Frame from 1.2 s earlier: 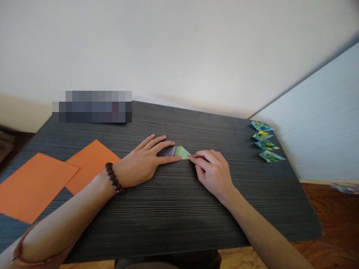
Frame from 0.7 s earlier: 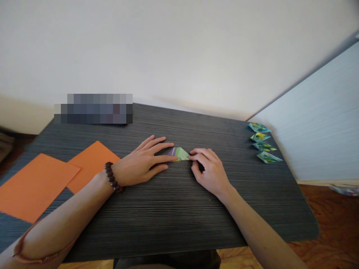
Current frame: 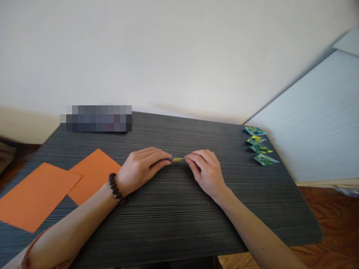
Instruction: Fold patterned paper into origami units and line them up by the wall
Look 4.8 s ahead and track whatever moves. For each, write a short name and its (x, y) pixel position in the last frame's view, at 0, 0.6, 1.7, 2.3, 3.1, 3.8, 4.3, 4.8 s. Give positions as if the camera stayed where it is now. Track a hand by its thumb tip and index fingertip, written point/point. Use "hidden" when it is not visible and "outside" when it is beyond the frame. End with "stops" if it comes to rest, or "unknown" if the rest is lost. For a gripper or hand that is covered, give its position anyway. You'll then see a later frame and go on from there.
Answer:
purple and green patterned folded paper: (177, 159) (177, 169) (176, 166) (179, 166) (179, 165) (178, 164) (177, 167) (171, 162)
left hand: (168, 163)/(171, 158) (174, 170)/(176, 170) (171, 165)/(176, 167) (172, 164)/(174, 164) (174, 173)/(178, 159) (171, 168)/(175, 165) (172, 173)/(177, 161) (173, 169)/(174, 163)
right hand: (189, 161)/(186, 159) (181, 171)/(179, 171) (185, 165)/(181, 167) (189, 163)/(185, 165) (190, 160)/(187, 157) (187, 166)/(184, 163) (189, 163)/(185, 158) (186, 166)/(182, 162)

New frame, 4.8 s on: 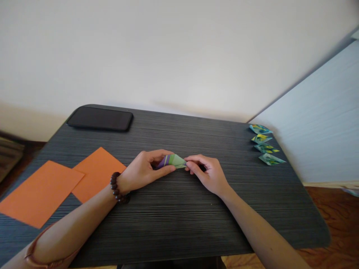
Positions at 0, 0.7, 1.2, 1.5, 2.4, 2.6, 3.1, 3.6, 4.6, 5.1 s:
purple and green patterned folded paper: (173, 161) (172, 164) (169, 159) (171, 164) (178, 164) (179, 165) (178, 165) (180, 162) (163, 181) (160, 183)
left hand: (175, 168)/(176, 162) (177, 168)/(178, 165) (175, 163)/(175, 158) (177, 168)/(178, 164) (174, 168)/(178, 167) (175, 169)/(179, 168) (174, 165)/(177, 164) (170, 164)/(178, 163) (179, 171)/(180, 177) (178, 171)/(177, 180)
right hand: (189, 165)/(185, 161) (188, 166)/(187, 168) (190, 167)/(187, 163) (188, 167)/(184, 162) (184, 169)/(185, 167) (184, 170)/(184, 170) (185, 168)/(185, 165) (189, 166)/(185, 164) (185, 174)/(180, 172) (184, 178)/(179, 176)

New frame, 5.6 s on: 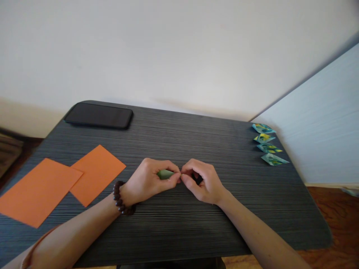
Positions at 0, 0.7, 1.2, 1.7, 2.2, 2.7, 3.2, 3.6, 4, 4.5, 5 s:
purple and green patterned folded paper: (165, 174) (164, 171) (165, 172) (182, 162) (190, 163) (190, 167) (191, 169) (192, 167) (191, 166) (192, 169) (191, 169)
left hand: (178, 176)/(180, 178) (177, 174)/(179, 176) (180, 174)/(180, 177) (178, 166)/(180, 167) (177, 165)/(175, 162) (176, 166)/(169, 164) (175, 165)/(173, 162) (173, 163)/(171, 161) (175, 166)/(176, 166) stops
right hand: (184, 179)/(183, 179) (186, 177)/(185, 181) (185, 178)/(185, 181) (188, 169)/(185, 166) (187, 168)/(187, 163) (186, 171)/(182, 166) (187, 171)/(179, 167) (188, 169)/(183, 165) (189, 168)/(185, 166) stops

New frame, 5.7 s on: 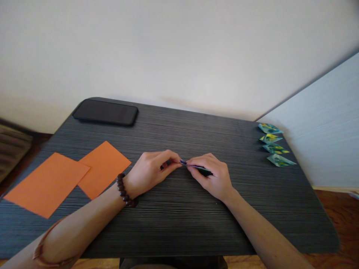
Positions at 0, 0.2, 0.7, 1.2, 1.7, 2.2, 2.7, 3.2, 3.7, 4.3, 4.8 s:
purple and green patterned folded paper: (196, 167) (196, 167) (198, 165) (198, 165) (198, 164) (197, 169) (194, 164) (185, 156) (183, 152) (181, 155) (186, 149)
left hand: (179, 166)/(179, 163) (179, 166)/(180, 164) (179, 163)/(179, 161) (179, 165)/(181, 165) (177, 170)/(181, 168) (179, 167)/(180, 171) (178, 165)/(178, 169) (174, 159)/(175, 157) (173, 155)/(172, 155) (176, 160)/(174, 160) (171, 154)/(175, 152)
right hand: (192, 168)/(188, 167) (192, 167)/(187, 167) (191, 167)/(190, 163) (191, 168)/(191, 162) (190, 167)/(190, 160) (190, 170)/(188, 167) (188, 169)/(191, 156) (195, 162)/(195, 158) (202, 157)/(195, 152) (196, 162)/(194, 158) (203, 155)/(200, 151)

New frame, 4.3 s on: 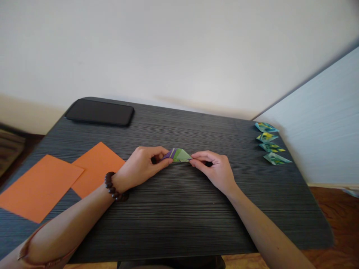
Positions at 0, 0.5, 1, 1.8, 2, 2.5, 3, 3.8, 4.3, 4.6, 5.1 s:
purple and green patterned folded paper: (177, 155) (183, 149) (182, 152) (177, 158) (179, 154) (177, 153) (177, 159) (177, 159) (180, 165) (178, 165) (179, 170)
left hand: (172, 161)/(171, 161) (167, 155)/(172, 153) (170, 161)/(171, 158) (174, 163)/(174, 163) (173, 162)/(174, 154) (174, 163)/(175, 142) (177, 166)/(178, 153) (177, 163)/(174, 154) (174, 163)/(176, 152) (171, 161)/(175, 151) (172, 163)/(177, 153)
right hand: (192, 162)/(191, 158) (199, 155)/(197, 151) (198, 156)/(196, 152) (193, 161)/(190, 159) (194, 160)/(192, 154) (192, 164)/(188, 150) (186, 174)/(182, 154) (189, 167)/(184, 163) (188, 167)/(184, 168) (185, 167)/(184, 164) (186, 167)/(184, 162)

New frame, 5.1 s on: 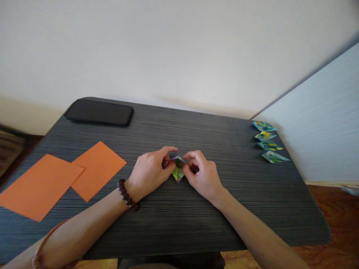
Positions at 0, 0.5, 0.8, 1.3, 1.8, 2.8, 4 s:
purple and green patterned folded paper: (178, 168) (177, 158) (178, 157) (178, 158) (180, 160) (178, 158) (177, 161)
left hand: (171, 162)/(176, 152) (175, 155)/(180, 148) (173, 154)/(181, 149) (175, 156)/(181, 150) (178, 159)/(181, 152) (180, 166)/(181, 164) (179, 168)/(179, 170)
right hand: (185, 165)/(183, 160) (190, 163)/(182, 156) (192, 162)/(183, 156) (192, 164)/(180, 157) (188, 164)/(188, 155) (186, 163)/(190, 164) (186, 165)/(184, 161)

